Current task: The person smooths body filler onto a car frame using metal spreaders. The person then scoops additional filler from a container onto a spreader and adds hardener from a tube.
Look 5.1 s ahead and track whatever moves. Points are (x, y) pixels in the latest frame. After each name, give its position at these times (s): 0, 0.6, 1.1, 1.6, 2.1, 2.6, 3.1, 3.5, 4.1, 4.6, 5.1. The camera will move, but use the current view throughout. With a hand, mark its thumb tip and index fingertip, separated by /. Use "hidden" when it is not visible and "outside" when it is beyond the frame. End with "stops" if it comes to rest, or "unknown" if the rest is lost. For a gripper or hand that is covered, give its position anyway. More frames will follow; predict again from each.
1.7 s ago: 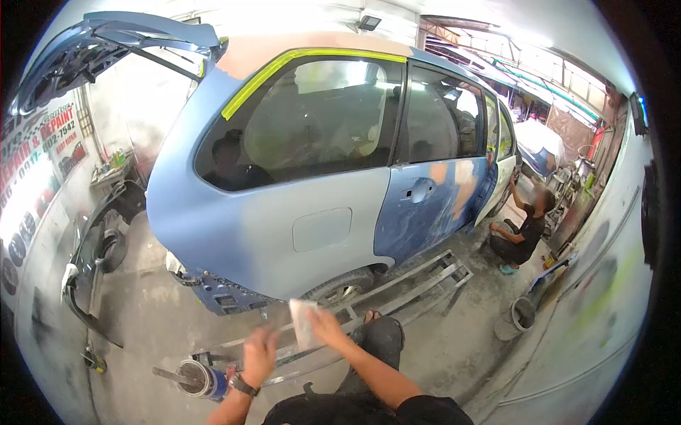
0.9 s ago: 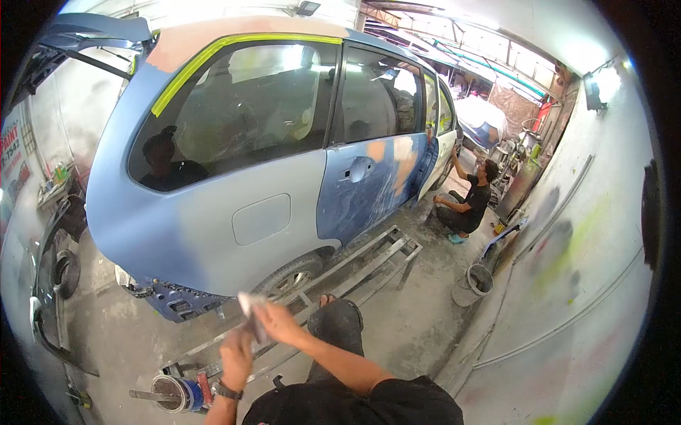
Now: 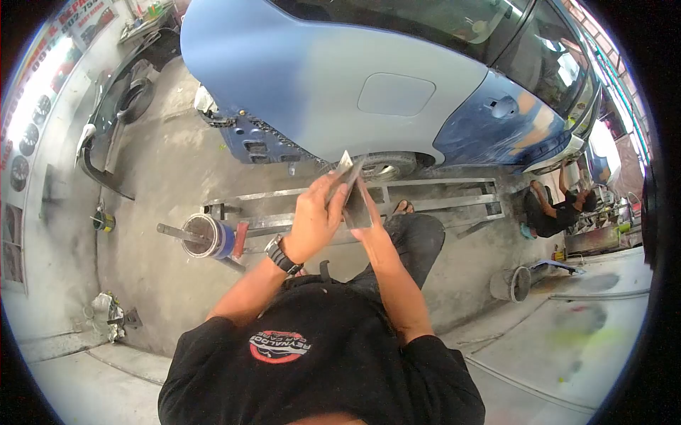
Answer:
metal spreader: (347, 181) (345, 192) (423, 254) (479, 281) (503, 272) (501, 263) (498, 272) (498, 287) (505, 306) (520, 295) (524, 304)
metal spreader: (356, 204) (411, 236) (470, 300) (502, 304) (515, 275) (488, 302) (513, 273) (523, 285) (510, 290) (517, 289) (498, 304)
left hand: (344, 189)/(342, 178) (337, 187)/(345, 191) (426, 243)/(427, 244) (481, 275)/(481, 276) (507, 265)/(509, 260) (503, 256)/(506, 257) (502, 260)/(506, 262) (497, 296)/(504, 286) (500, 307)/(504, 296) (517, 305)/(524, 293) (519, 310)/(520, 301)
right hand: (359, 174)/(340, 173) (400, 237)/(413, 220) (484, 298)/(479, 295) (505, 308)/(505, 301) (501, 301)/(505, 291) (493, 300)/(498, 288) (498, 295)/(506, 284) (529, 289)/(526, 282) (517, 294)/(507, 291) (525, 293)/(517, 282) (515, 291)/(507, 278)

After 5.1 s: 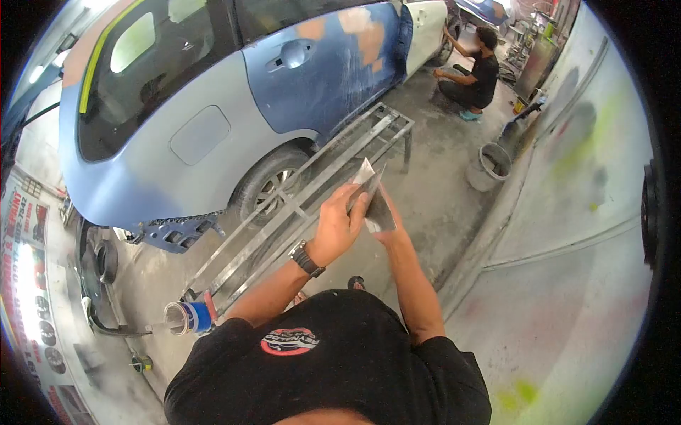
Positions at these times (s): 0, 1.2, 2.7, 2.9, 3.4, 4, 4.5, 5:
metal spreader: (368, 187) (351, 241) (340, 201) (342, 199) (363, 251) (248, 266) (186, 329) (183, 350)
metal spreader: (377, 208) (388, 202) (378, 235) (403, 204) (385, 209) (302, 218) (203, 308) (176, 313)
left hand: (363, 198)/(361, 188) (336, 218)/(355, 226) (346, 204)/(349, 191) (331, 189)/(339, 197) (357, 229)/(367, 236) (244, 268)/(243, 268) (187, 327)/(190, 329) (171, 352)/(179, 341)
right hand: (381, 181)/(364, 178) (392, 207)/(392, 202) (395, 207)/(392, 204) (402, 224)/(404, 214) (393, 214)/(393, 212) (305, 200)/(303, 197) (216, 312)/(216, 304) (174, 306)/(174, 308)

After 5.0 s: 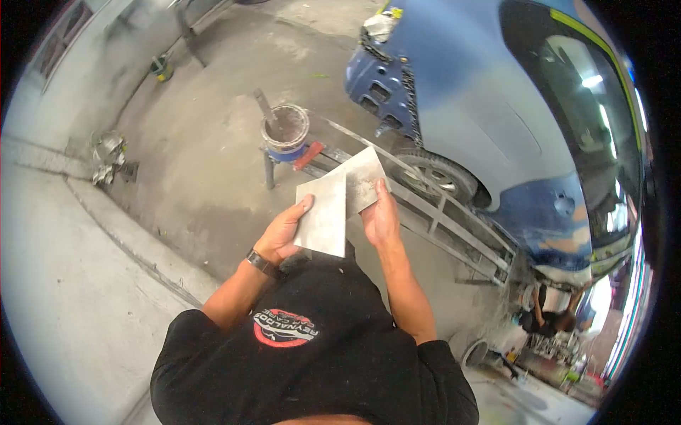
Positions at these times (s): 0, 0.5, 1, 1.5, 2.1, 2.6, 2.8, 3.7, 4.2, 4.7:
metal spreader: (322, 215) (243, 168) (240, 157) (247, 141) (248, 141) (249, 141) (249, 139) (275, 109) (274, 103) (253, 123)
metal spreader: (363, 178) (235, 132) (238, 134) (243, 121) (245, 121) (247, 121) (246, 118) (280, 85) (273, 77) (257, 100)
long metal stirring stick: (267, 112) (267, 112) (265, 117) (284, 105) (290, 117) (297, 123) (304, 123) (330, 88) (327, 85) (309, 75)
left hand: (309, 196)/(327, 198) (225, 166)/(231, 162) (233, 160)/(240, 150) (240, 146)/(244, 136) (241, 145)/(247, 136) (242, 145)/(248, 134) (241, 142)/(247, 133) (259, 98)/(267, 103) (260, 95)/(270, 103) (236, 119)/(249, 119)
right hand: (381, 181)/(365, 171) (306, 113)/(308, 109) (260, 109)/(261, 104) (285, 97)/(284, 96) (290, 110)/(290, 111) (301, 111)/(298, 115) (313, 111)/(310, 115) (384, 82)/(375, 80) (384, 96)/(377, 87) (351, 64)/(345, 67)

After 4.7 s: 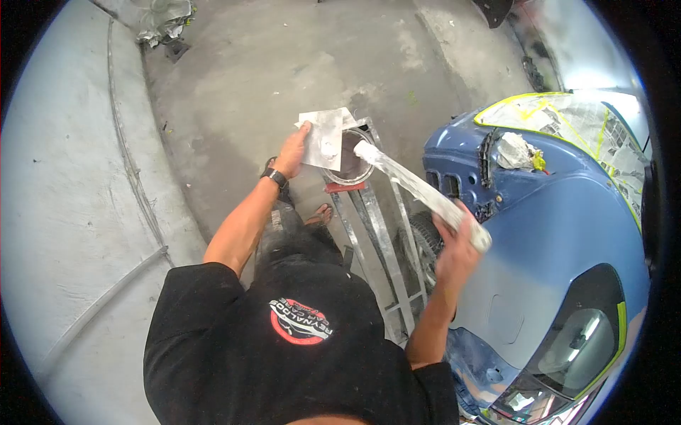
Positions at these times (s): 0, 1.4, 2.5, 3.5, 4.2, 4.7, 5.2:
metal spreader: (321, 140) (388, 211) (393, 240) (413, 265) (406, 280) (393, 264) (300, 174)
metal spreader: (345, 118) (432, 194) (433, 252) (455, 277) (450, 262) (439, 249) (336, 143)
long metal stirring stick: (422, 193) (340, 137) stops
red hardener tube: (346, 187) (440, 281) (470, 376) (500, 396) (469, 391) (458, 354) (383, 226)
left hand: (307, 123)/(321, 130) (383, 190)/(389, 198) (402, 217)/(401, 230) (428, 241)/(423, 256) (419, 256)/(414, 271) (399, 242)/(401, 255) (290, 155)/(299, 157)
right hand: (466, 217)/(457, 203) (419, 255)/(419, 242) (444, 309)/(440, 298) (439, 303)/(429, 297) (424, 303)/(412, 304) (441, 301)/(438, 295) (357, 210)/(356, 210)

